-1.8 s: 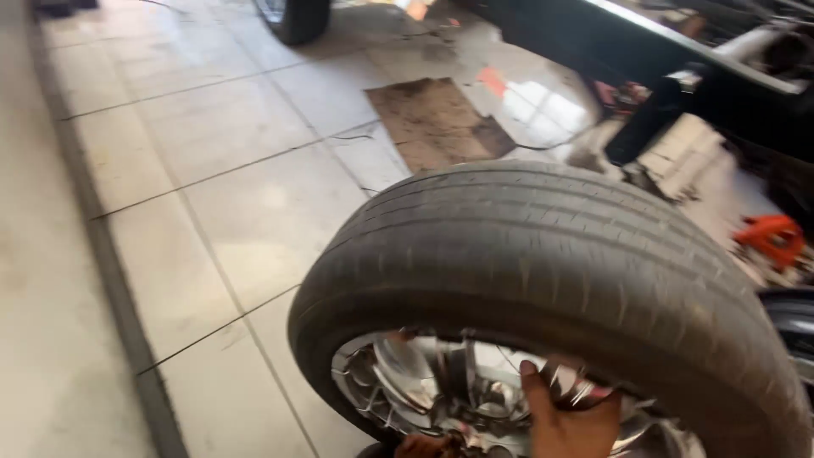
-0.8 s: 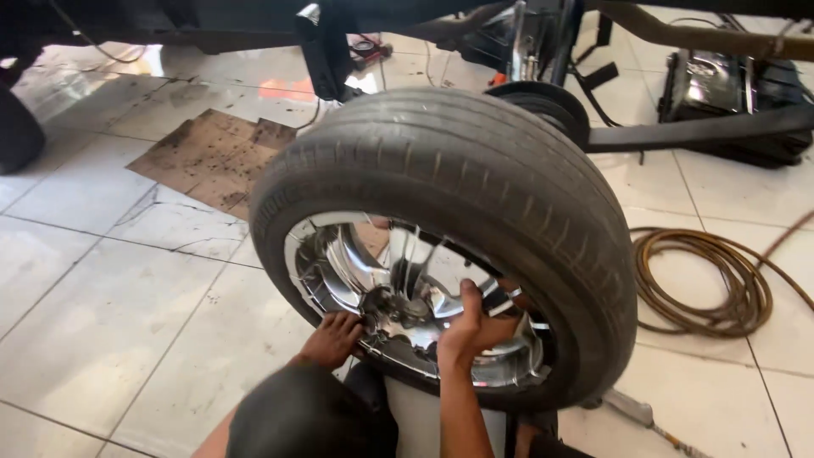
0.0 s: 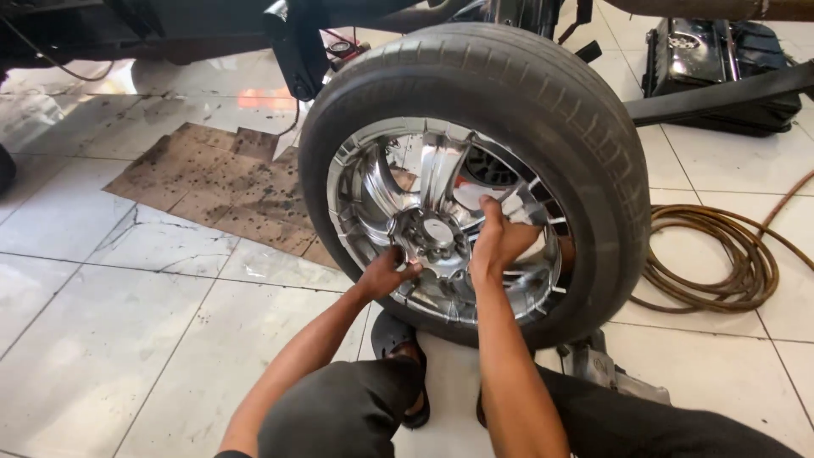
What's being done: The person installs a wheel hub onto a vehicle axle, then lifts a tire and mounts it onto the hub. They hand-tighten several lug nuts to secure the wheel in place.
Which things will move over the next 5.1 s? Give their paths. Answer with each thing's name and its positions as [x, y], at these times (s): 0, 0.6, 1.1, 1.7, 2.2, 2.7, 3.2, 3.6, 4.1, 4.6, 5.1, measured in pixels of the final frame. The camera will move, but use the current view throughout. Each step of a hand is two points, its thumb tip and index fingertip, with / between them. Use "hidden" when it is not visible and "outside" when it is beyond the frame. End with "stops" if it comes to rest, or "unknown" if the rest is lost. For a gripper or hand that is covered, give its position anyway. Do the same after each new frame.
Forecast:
tire with chrome rim: [464, 201] [476, 158] [482, 146] [491, 145] [483, 144] [499, 144] [496, 152] [498, 154] [493, 150] [490, 146] [483, 156]
left hand: [416, 264]/[400, 250] [437, 227]/[425, 221] [447, 224]/[436, 214] [448, 214]/[434, 212] [446, 219]/[434, 215] [449, 217]/[434, 219] [456, 226]/[438, 205] [450, 218]/[426, 199] [444, 224]/[424, 196] [436, 208]/[422, 182] [428, 204]/[414, 190]
right hand: [490, 196]/[512, 189] [516, 166]/[524, 168] [527, 133]/[530, 141] [542, 117]/[540, 142] [530, 118]/[527, 142] [566, 130]/[559, 149] [563, 132]/[559, 149] [578, 145]/[562, 166] [578, 155]/[559, 170] [576, 169]/[548, 183] [567, 183]/[534, 193]

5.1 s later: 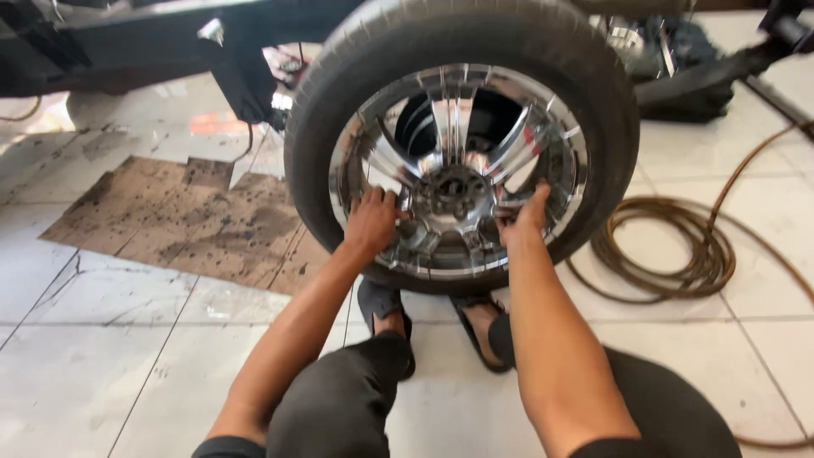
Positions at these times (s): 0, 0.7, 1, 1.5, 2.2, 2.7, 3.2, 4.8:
tire with chrome rim: [458, 155] [462, 140] [467, 142] [470, 145] [469, 143] [465, 135] [465, 138] [445, 152]
left hand: [406, 211]/[389, 198] [409, 201]/[391, 188] [411, 204]/[392, 189] [411, 208]/[395, 189] [411, 211]/[397, 189] [409, 207]/[398, 185] [409, 207]/[398, 183] [405, 115]/[383, 78]
right hand: [546, 175]/[513, 190] [554, 158]/[527, 174] [557, 161]/[526, 176] [558, 165]/[528, 181] [554, 161]/[527, 176] [555, 157]/[529, 170] [552, 159]/[524, 179] [569, 323]/[566, 316]

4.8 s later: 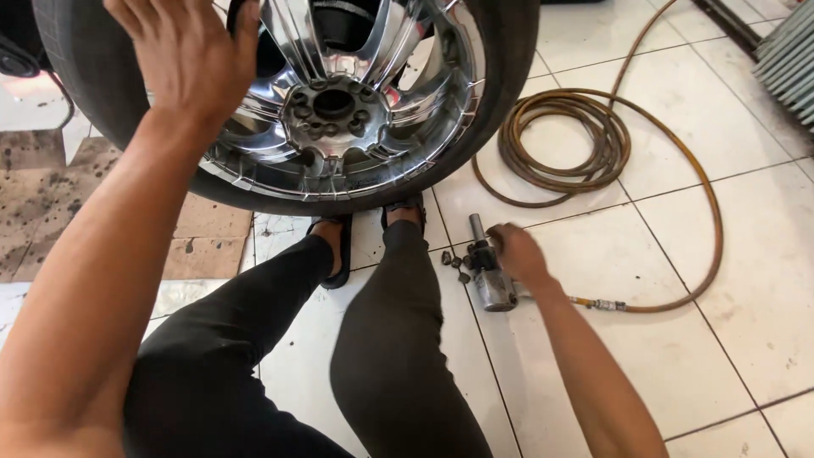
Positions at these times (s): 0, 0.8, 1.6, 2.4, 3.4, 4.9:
tire with chrome rim: [318, 70] [292, 49] stops
dark lug nut: [493, 242] [399, 132] [344, 101] [353, 91] [353, 99] [373, 97]
left hand: [246, 21]/outside [348, 298]/[333, 285] [340, 282]/[321, 282] [341, 284]/[325, 277] [331, 288]/[324, 282] [325, 286]/[324, 279]
right hand: [492, 241]/[489, 234] [384, 138]/[394, 120] [319, 104]/[332, 98] [325, 92]/[340, 110] [351, 87]/[330, 102] [452, 325]/[444, 291]

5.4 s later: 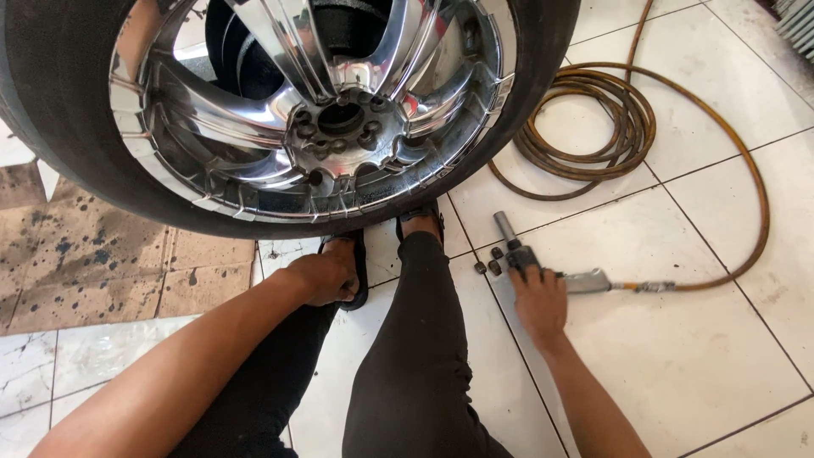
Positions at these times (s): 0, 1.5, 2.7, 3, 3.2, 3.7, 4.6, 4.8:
pneumatic impact wrench: [532, 272] [636, 250] stops
dark lug nut: hidden hidden [498, 152] [379, 160] [275, 168] [315, 172] outside outside
bunch of dark lug nuts: [490, 263] [473, 285] [495, 174] [294, 211] hidden hidden hidden hidden
left hand: [351, 301]/[347, 289] [348, 294]/[347, 279] [385, 196]/[412, 229] [327, 172]/[360, 157] [331, 173]/[357, 167] [320, 323]/[318, 300] [343, 358]/[337, 346] [383, 289]/[381, 276]
right hand: [524, 282]/[514, 266] [467, 300]/[463, 284] [506, 146]/[495, 147] [295, 214]/[286, 195] [268, 194]/[262, 163] [315, 181]/[299, 160] outside outside

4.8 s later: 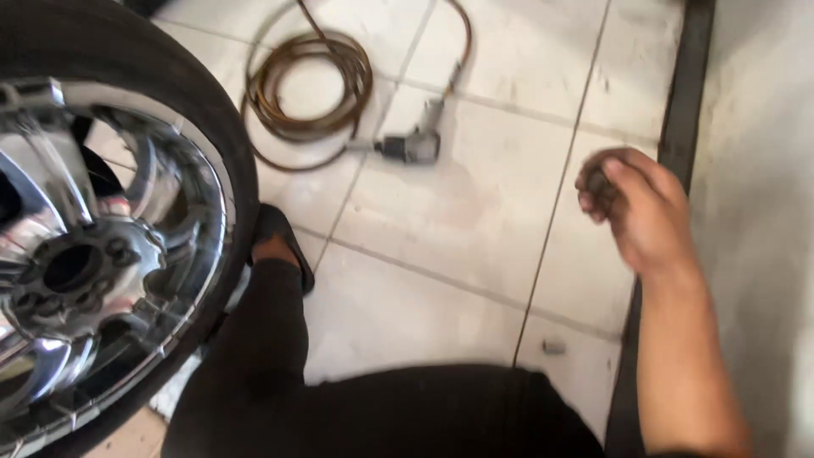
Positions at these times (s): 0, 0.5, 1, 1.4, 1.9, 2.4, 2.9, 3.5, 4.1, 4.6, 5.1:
dark lug nut: [595, 183] [463, 208] [309, 237] [165, 264] outside [4, 436] outside outside [25, 391] [55, 366] [74, 353]
chrome lug nut: [553, 346] [541, 324] [480, 230] [480, 230] hidden hidden hidden hidden hidden hidden hidden
left hand: [294, 338]/[285, 329] [282, 243]/[268, 228] [301, 444]/[290, 450] [286, 449]/[269, 454] [324, 423]/[317, 418] [294, 421]/[287, 420] [281, 435]/[267, 437] [293, 432]/[283, 430] [295, 426]/[286, 426] [297, 430]/[286, 431] [297, 429]/[285, 433]
right hand: [612, 163]/[592, 168] [539, 334]/[557, 326] [492, 244]/[508, 244] [258, 226]/[251, 213] [76, 447]/[58, 420] [117, 355]/[115, 335] [116, 340]/[110, 329] [102, 347]/[108, 330] [104, 335]/[148, 317] [137, 298]/[130, 318] [146, 294]/[137, 309]

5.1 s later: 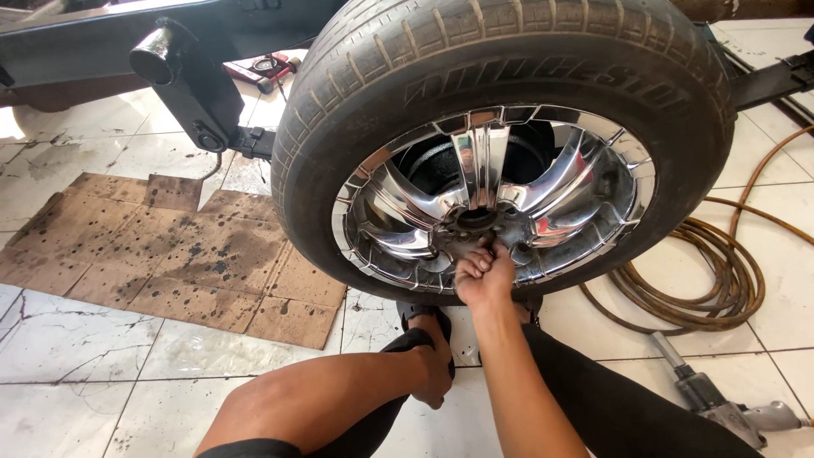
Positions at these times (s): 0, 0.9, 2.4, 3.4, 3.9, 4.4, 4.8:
dark lug nut: hidden [430, 299] [449, 282] [457, 239] [453, 232] stops
bunch of dark lug nuts: hidden [416, 314] [423, 335] hidden hidden hidden hidden
left hand: [435, 403]/[421, 392] [431, 303]/[436, 305] [440, 302]/[443, 340] [456, 335]/[419, 370] [455, 335]/[433, 357] [459, 335]/[433, 357] [459, 333]/[424, 366]
right hand: [493, 240]/[487, 243] [438, 307]/[433, 294] [450, 287]/[458, 279] [446, 236]/[456, 241] stops

